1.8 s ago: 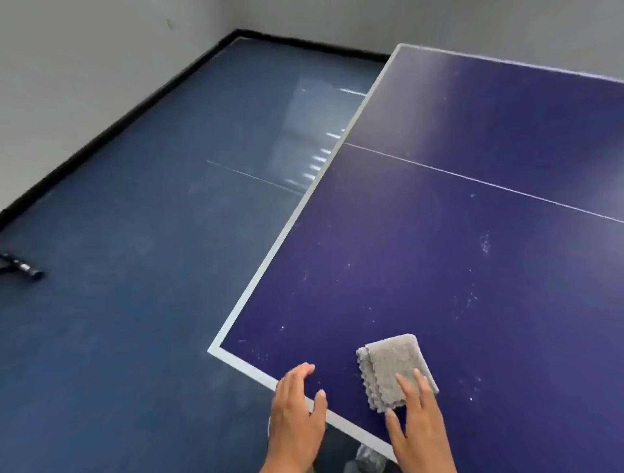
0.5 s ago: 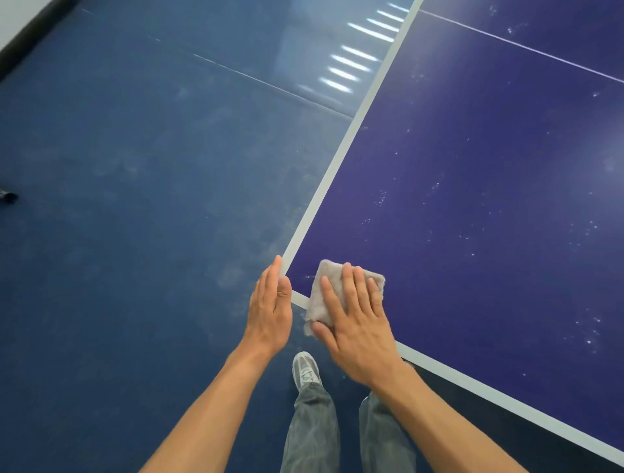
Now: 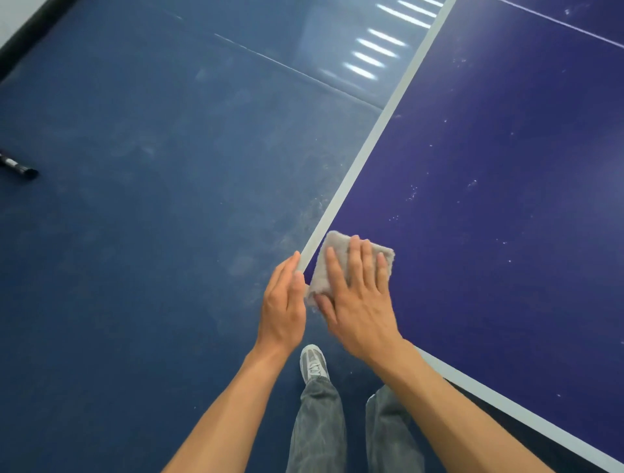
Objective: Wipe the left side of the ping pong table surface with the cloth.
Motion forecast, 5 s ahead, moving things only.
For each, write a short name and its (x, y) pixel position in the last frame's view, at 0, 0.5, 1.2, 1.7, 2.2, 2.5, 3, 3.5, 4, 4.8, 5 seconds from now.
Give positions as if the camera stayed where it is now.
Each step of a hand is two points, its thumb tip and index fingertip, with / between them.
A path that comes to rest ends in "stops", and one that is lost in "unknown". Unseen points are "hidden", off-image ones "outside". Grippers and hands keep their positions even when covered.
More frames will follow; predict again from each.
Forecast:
folded gray cloth: (350, 275) (371, 236) (462, 224) (456, 190) (438, 147) (440, 107) (503, 86) (542, 65) (558, 48) (478, 73) (557, 118)
left hand: (296, 271)/(297, 253) (327, 273)/(302, 247) (370, 210)/(363, 183) (380, 204)/(367, 182) (381, 203)/(365, 185) (379, 205)/(365, 185) (386, 165)/(379, 145) (411, 128)/(402, 112) (411, 131)/(402, 116) (406, 139)/(403, 113) (412, 131)/(404, 113)
right hand: (325, 291)/(339, 250) (337, 250)/(355, 210) (437, 235)/(447, 213) (436, 202)/(431, 170) (413, 156)/(411, 126) (417, 104)/(427, 75) (479, 71)/(500, 52) (521, 42)/(549, 35) (540, 23)/(567, 18) (449, 75)/(462, 49) (524, 116)/(540, 95)

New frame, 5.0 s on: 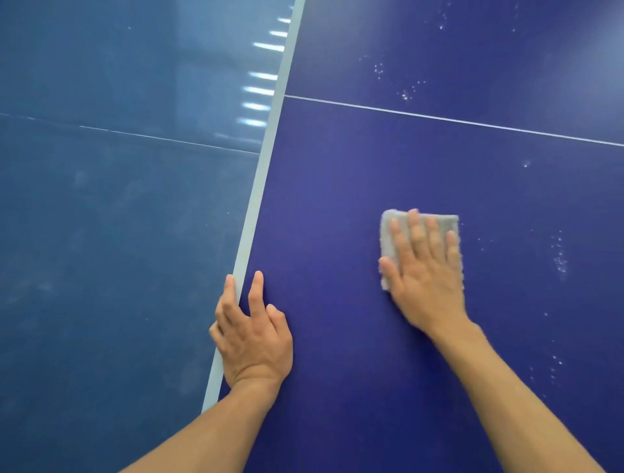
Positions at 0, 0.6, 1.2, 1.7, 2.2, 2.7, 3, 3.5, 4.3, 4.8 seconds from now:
folded gray cloth: (421, 253) (413, 273) (384, 297) (413, 402) (445, 413) (462, 396) outside outside outside outside
left hand: (268, 310)/(257, 281) (265, 311)/(253, 281) (264, 309)/(254, 280) (266, 319)/(256, 289) outside outside outside outside outside outside
right hand: (387, 258)/(398, 220) (379, 282)/(388, 244) (352, 310)/(354, 268) (387, 426)/(374, 378) (409, 429)/(410, 376) (424, 403)/(432, 353) outside outside outside/(526, 446) outside

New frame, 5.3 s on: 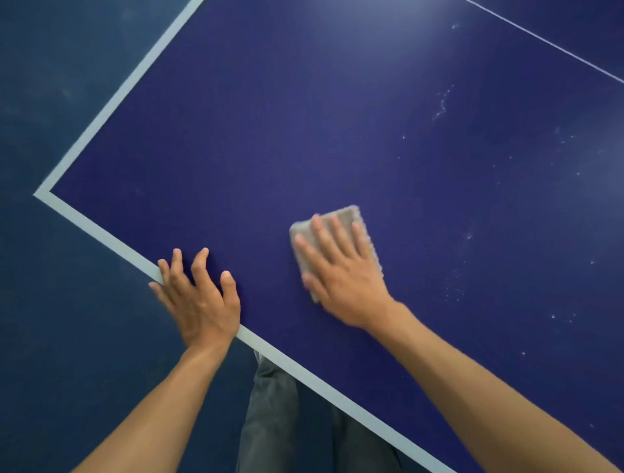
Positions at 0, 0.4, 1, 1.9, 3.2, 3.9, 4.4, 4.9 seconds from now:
folded gray cloth: (336, 254) (467, 158) (483, 121) (366, 75) (473, 120) (509, 153) (556, 229) (385, 355)
left hand: (221, 274)/(201, 256) (305, 202)/(299, 176) (324, 185)/(315, 159) (323, 183)/(313, 158) (324, 183)/(312, 160) (323, 183)/(313, 158) stops
right hand: (308, 269)/(304, 233) (438, 149)/(460, 122) (455, 107)/(494, 92) (338, 86)/(349, 53) (442, 121)/(467, 90) (475, 152)/(504, 125) (523, 216)/(561, 199) (349, 360)/(370, 320)

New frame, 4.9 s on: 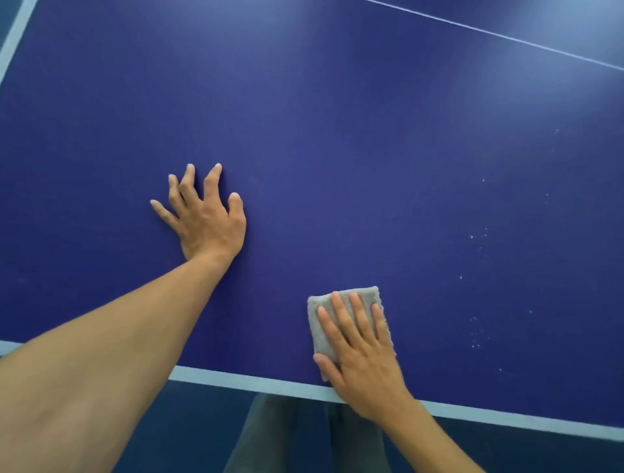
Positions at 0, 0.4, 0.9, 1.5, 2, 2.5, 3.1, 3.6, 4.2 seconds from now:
folded gray cloth: (351, 333) (363, 297) (489, 319) (503, 308) (463, 328) (458, 243) (504, 178) (508, 140) (503, 114)
left hand: (232, 197)/(214, 171) (234, 281)/(231, 253) (343, 331)/(337, 299) (362, 316)/(344, 289) (360, 316)/(344, 288) (358, 316)/(341, 289) (404, 253)/(393, 226) (399, 182)/(386, 157) (398, 183)/(379, 155)
right hand: (321, 352)/(327, 306) (328, 305)/(350, 264) (456, 327)/(466, 286) (474, 319)/(479, 279) (443, 355)/(431, 312) (429, 256)/(438, 215) (474, 168)/(501, 147) (480, 139)/(498, 113) (476, 112)/(491, 86)

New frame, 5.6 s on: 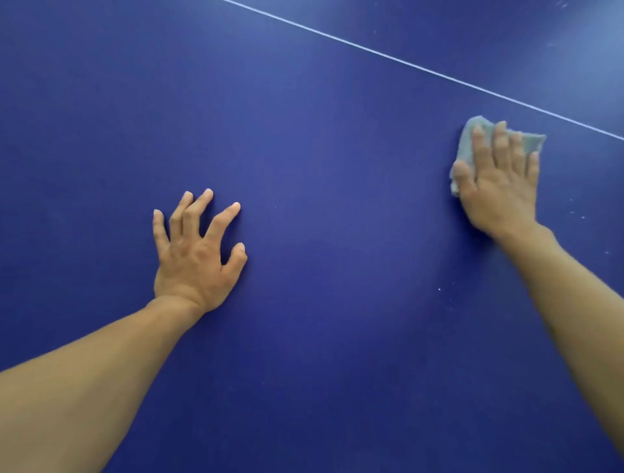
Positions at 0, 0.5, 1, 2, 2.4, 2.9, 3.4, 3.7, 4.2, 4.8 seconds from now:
folded gray cloth: (496, 166) (338, 341) (406, 289) outside outside outside outside outside outside (623, 423)
left hand: (238, 244)/(228, 207) (235, 241)/(228, 206) (204, 336)/(199, 309) (152, 434)/(146, 400) (155, 436)/(147, 401) (180, 441)/(163, 411) outside/(414, 461) outside/(408, 455) stops
right hand: (462, 164)/(482, 130) (305, 364)/(304, 316) (368, 287)/(394, 248) outside/(231, 442) outside/(353, 429) outside outside (510, 465)/(549, 436) (577, 458)/outside (589, 399)/outside

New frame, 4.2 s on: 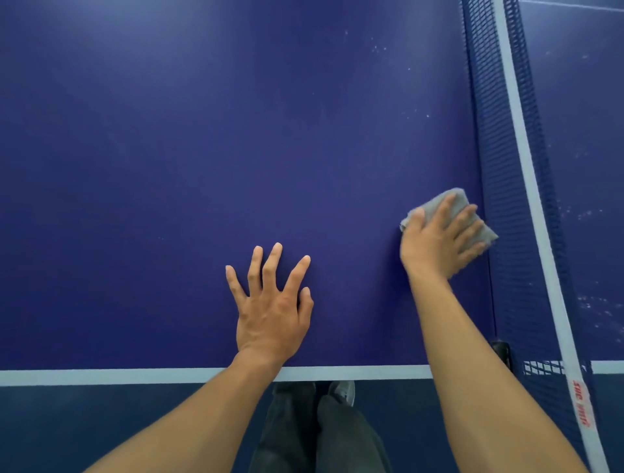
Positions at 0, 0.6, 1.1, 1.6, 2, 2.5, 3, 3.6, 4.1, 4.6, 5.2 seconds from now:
folded gray cloth: (449, 232) (445, 176) (406, 168) (363, 113) (413, 39) (395, 36) (320, 84) (320, 77) (424, 98) (414, 237) (345, 316)
left hand: (303, 290)/(300, 258) (301, 289)/(298, 258) (288, 174)/(280, 148) (281, 148)/(269, 126) (280, 147)/(268, 129) (279, 148)/(268, 127) (279, 151)/(269, 128) (276, 148)/(268, 127) (276, 148)/(270, 128) (273, 144)/(265, 119) (183, 314)/(175, 287)
right hand: (422, 213)/(457, 200) (416, 166)/(442, 146) (379, 174)/(393, 140) (339, 124)/(345, 92) (388, 28)/(409, 12) (371, 40)/(382, 14) (299, 101)/(294, 74) (297, 89)/(294, 61) (395, 93)/(418, 71) (381, 242)/(396, 210) (313, 332)/(320, 288)

